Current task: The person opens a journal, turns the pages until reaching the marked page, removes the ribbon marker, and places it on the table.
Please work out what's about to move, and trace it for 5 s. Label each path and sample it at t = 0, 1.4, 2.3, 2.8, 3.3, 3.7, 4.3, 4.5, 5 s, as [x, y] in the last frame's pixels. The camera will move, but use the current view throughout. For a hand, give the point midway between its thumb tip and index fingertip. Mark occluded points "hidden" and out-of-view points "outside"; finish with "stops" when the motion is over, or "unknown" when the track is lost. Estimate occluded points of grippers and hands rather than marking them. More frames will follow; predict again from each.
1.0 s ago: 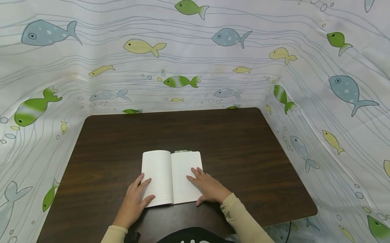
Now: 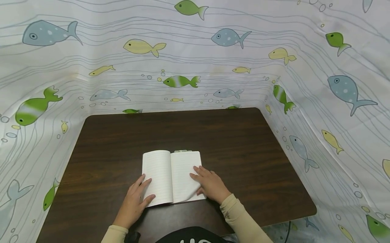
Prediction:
blue and pale green bookmark: hidden [181, 168] [181, 168] [181, 170] [181, 168] [181, 168] [195, 161] [219, 151] [247, 149]
right hand: [190, 186] [163, 196] [161, 191] [173, 176] [177, 172] [178, 170] [195, 162] [219, 153] [248, 151]

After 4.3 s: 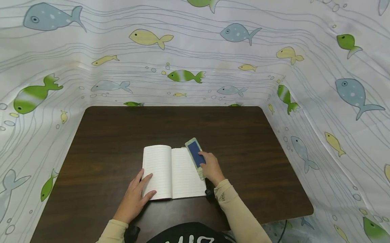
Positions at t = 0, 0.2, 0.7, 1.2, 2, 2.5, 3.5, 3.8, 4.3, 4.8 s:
blue and pale green bookmark: [197, 158] [222, 149] [249, 148] [248, 144] [251, 149] stops
right hand: [197, 158] [221, 151] [250, 150] [236, 148] [195, 185] [194, 184] [194, 184] [193, 182] [192, 181] [194, 184]

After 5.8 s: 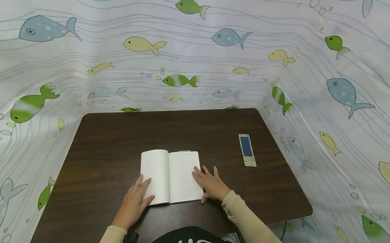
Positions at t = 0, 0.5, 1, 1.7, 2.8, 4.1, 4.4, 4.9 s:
left hand: [149, 190] [148, 189] [148, 189] [147, 189] [148, 189] [140, 184] [146, 191] [146, 193]
right hand: [193, 189] [193, 188] [192, 186] [189, 186] [182, 175] [158, 199] [165, 195] [189, 189]

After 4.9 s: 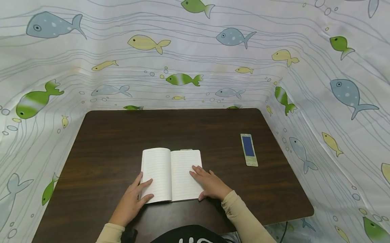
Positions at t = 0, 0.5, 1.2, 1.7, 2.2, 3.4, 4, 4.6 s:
right hand: [191, 187] [191, 187] [188, 183] [187, 173] [163, 191] [175, 185] [193, 185] [194, 186]

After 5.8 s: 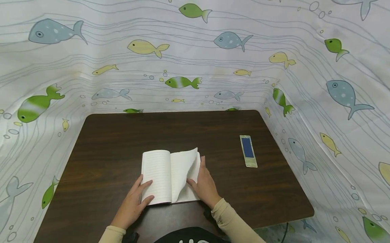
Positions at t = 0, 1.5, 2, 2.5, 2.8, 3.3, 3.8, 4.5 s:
right hand: [193, 170] [177, 192] [191, 189] [189, 189] [190, 188] [189, 185] [189, 172] [162, 195]

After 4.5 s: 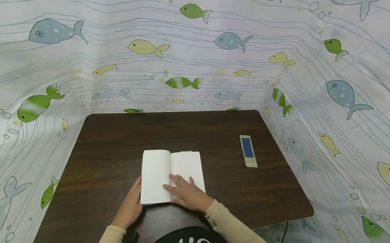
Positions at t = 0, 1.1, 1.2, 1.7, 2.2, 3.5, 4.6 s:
right hand: [163, 195] [182, 191] [185, 191] [190, 189] [189, 185] [164, 194] [180, 190]

